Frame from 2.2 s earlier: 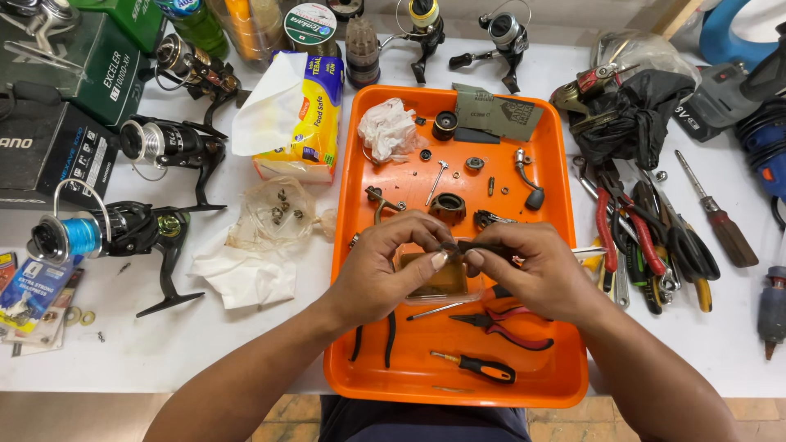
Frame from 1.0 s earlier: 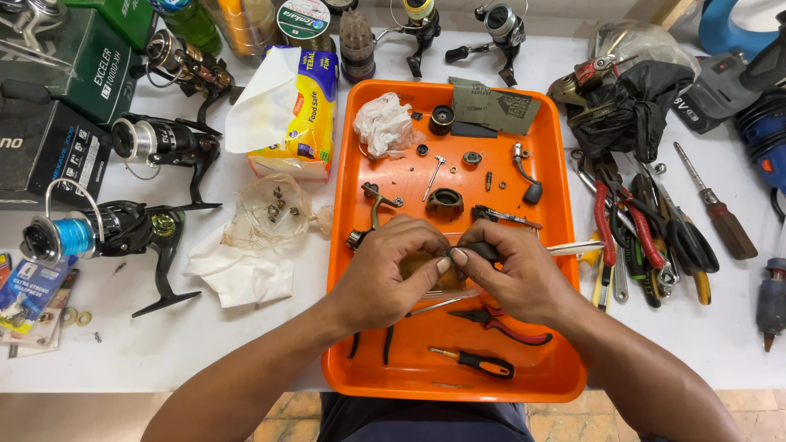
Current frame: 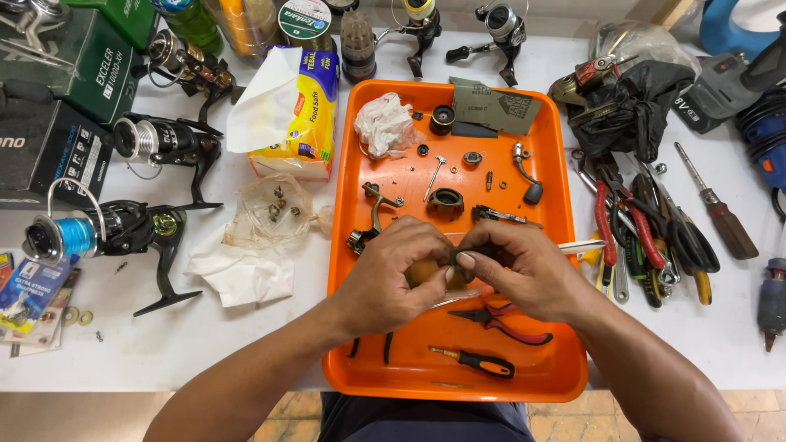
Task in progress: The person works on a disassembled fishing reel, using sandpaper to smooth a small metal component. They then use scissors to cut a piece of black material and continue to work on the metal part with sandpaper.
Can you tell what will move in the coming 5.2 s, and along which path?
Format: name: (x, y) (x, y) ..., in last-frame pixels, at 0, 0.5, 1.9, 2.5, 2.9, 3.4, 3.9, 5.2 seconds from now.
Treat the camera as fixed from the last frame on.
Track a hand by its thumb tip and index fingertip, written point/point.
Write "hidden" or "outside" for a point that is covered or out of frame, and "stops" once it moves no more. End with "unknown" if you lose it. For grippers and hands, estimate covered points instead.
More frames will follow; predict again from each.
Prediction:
small metal reel component: (451, 259) hidden (445, 261) (442, 273) (443, 273) (442, 267) (456, 264) (452, 263)
worn dark sandpaper strip: (476, 255) (486, 239) (465, 255) (462, 257) (466, 258) (466, 258) (490, 267) (468, 280)
left hand: (452, 269)/(445, 271) (443, 252)/(443, 252) (441, 267)/(444, 258) (436, 279)/(440, 270) (435, 277)/(440, 270) (434, 271)/(437, 263) (445, 261)/(446, 267) (444, 263)/(449, 267)
right hand: (460, 253)/(457, 262) (483, 238)/(474, 249) (482, 272)/(486, 263) (491, 267)/(495, 254) (493, 269)/(496, 247) (483, 276)/(481, 253) (495, 250)/(487, 239) (461, 261)/(461, 260)

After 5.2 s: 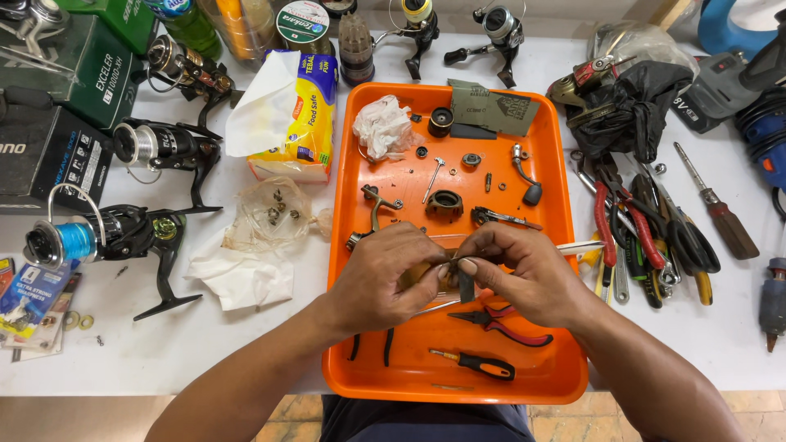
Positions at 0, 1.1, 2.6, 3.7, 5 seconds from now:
worn dark sandpaper strip: (465, 282) (479, 294) (475, 283) (487, 257) (513, 242)
left hand: (442, 266)/(447, 269) (440, 270)/(445, 279) (434, 253)/(431, 264) (442, 260)/(429, 258) (453, 263)/(446, 255)
right hand: (459, 263)/(459, 262) (468, 269)/(464, 262) (464, 265)/(456, 251) (481, 240)/(477, 233) (509, 234)/(505, 227)

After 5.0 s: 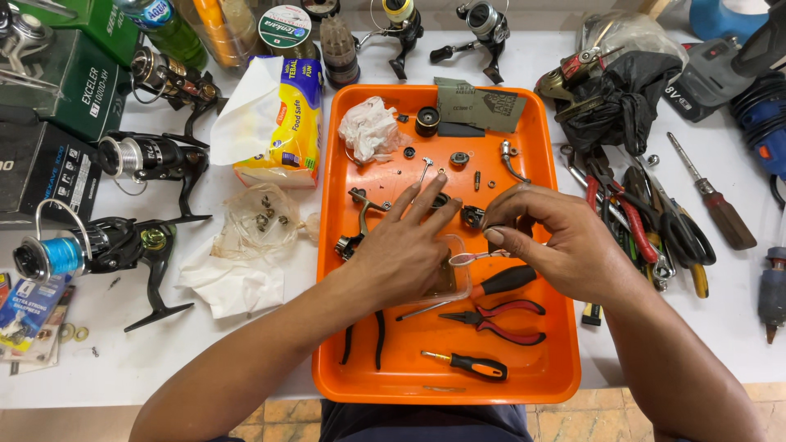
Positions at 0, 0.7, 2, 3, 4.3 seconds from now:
grey-green printed sandpaper scrap: (500, 109) (500, 109) hidden (484, 84) (427, 86)
left hand: (440, 264)/(433, 257) (418, 280)/(414, 267) (414, 276)/(411, 255) (411, 274)/(406, 255) (410, 273)/(408, 248)
right hand: (489, 235)/(486, 228) (508, 124)/(507, 110) (483, 101)/(490, 70) (496, 77)/(508, 76) (478, 121)/(486, 113)

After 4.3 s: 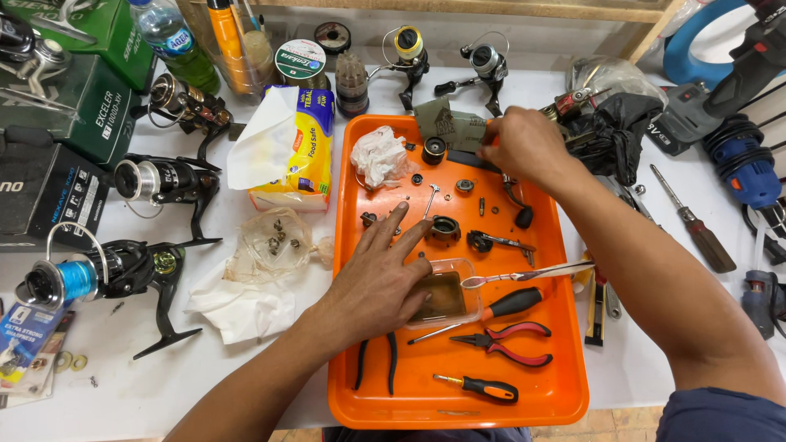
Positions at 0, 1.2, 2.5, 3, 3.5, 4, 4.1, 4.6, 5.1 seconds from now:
black rectangular sandpaper piece: (470, 160) (457, 199) (456, 300) (443, 286) (442, 281) (445, 286) (446, 286) (447, 294) (450, 297)
black-handled scissors: hidden (674, 248) (674, 248) (670, 249) (667, 250) (762, 271) (675, 265) (545, 285) (523, 287)
left hand: (425, 297)/(422, 272) (433, 249)/(418, 220) (454, 282)/(463, 268) (441, 270)/(447, 260) (443, 266)/(443, 255) (443, 270)/(447, 250) (444, 271)/(442, 248) (445, 277)/(460, 258) (447, 282)/(462, 256)
right hand: (484, 153)/(491, 145) (481, 218)/(484, 194) (472, 275)/(471, 278) (643, 206)/(643, 202) (677, 265)/(682, 247) (762, 282)/(772, 214) (704, 304)/(695, 233) (592, 348)/(551, 282) (560, 340)/(522, 285)

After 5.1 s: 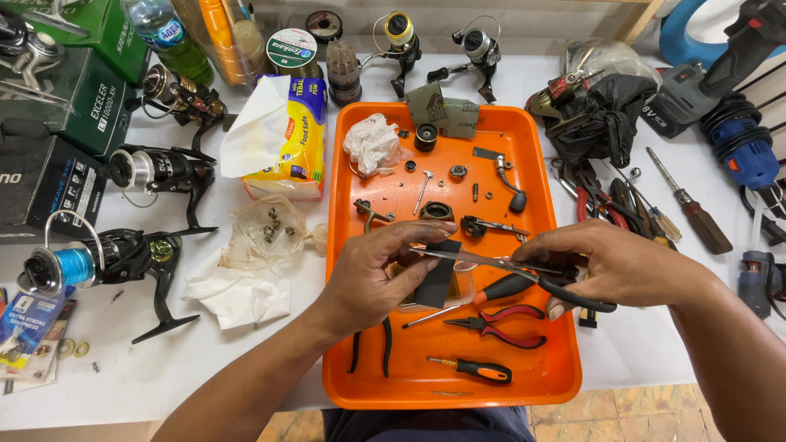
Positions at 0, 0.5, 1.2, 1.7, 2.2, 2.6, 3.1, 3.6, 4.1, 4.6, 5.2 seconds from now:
black rectangular sandpaper piece: (436, 275) (437, 274) (437, 281) (436, 285) (433, 272) (434, 268) (445, 283) (653, 202) (639, 214) stops
narrow black sandpaper strip: hidden hidden hidden hidden hidden hidden hidden (441, 245) (451, 263) (463, 249) (461, 264)
black-handled scissors: (510, 265) (510, 264) (510, 265) (514, 265) (692, 208) (655, 224) (652, 231) stops
left hand: (432, 261)/(446, 234) (433, 259)/(448, 236) (435, 265)/(450, 249) (437, 266)/(453, 245) (429, 252)/(442, 216) (430, 250)/(440, 215) (447, 267)/(453, 230) (429, 249)/(444, 243) (443, 268)/(443, 239) (420, 279)/(423, 271) (427, 289)/(426, 277)
right hand: (546, 316)/(511, 264) (535, 295)/(510, 262) (536, 292)/(512, 267) (535, 291)/(515, 267) (693, 258)/(708, 221) (665, 255)/(681, 238) (460, 278)/(448, 247) (665, 187)/(660, 179) (464, 272)/(465, 256) (482, 257)/(475, 249) (470, 264)/(466, 255)

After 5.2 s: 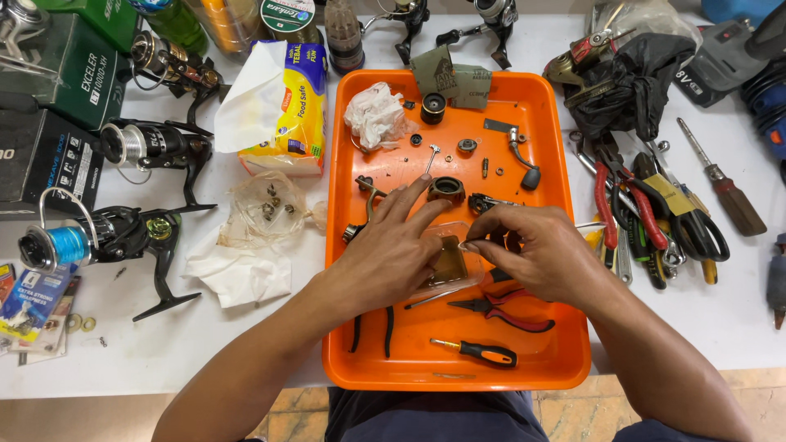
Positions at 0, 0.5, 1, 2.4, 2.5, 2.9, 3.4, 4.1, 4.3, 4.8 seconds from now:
small metal reel component: hidden (436, 246) (442, 248) (442, 252) stops
narrow black sandpaper strip: (464, 246) (449, 241) (451, 246) hidden hidden hidden hidden hidden hidden hidden
left hand: (429, 270)/(428, 258) (431, 246)/(436, 235) (432, 247)/(441, 213) (433, 250)/(437, 218) (434, 253)/(438, 221) (435, 254)/(441, 220) (433, 252)/(439, 219) (441, 255)/(442, 223) (438, 252)/(440, 221) (438, 250)/(437, 220)
right hand: (474, 245)/(469, 236) (458, 247)/(454, 238) (449, 258)/(448, 241) (453, 257)/(445, 220) (448, 264)/(439, 227) (447, 266)/(437, 228) (457, 254)/(447, 217) stops

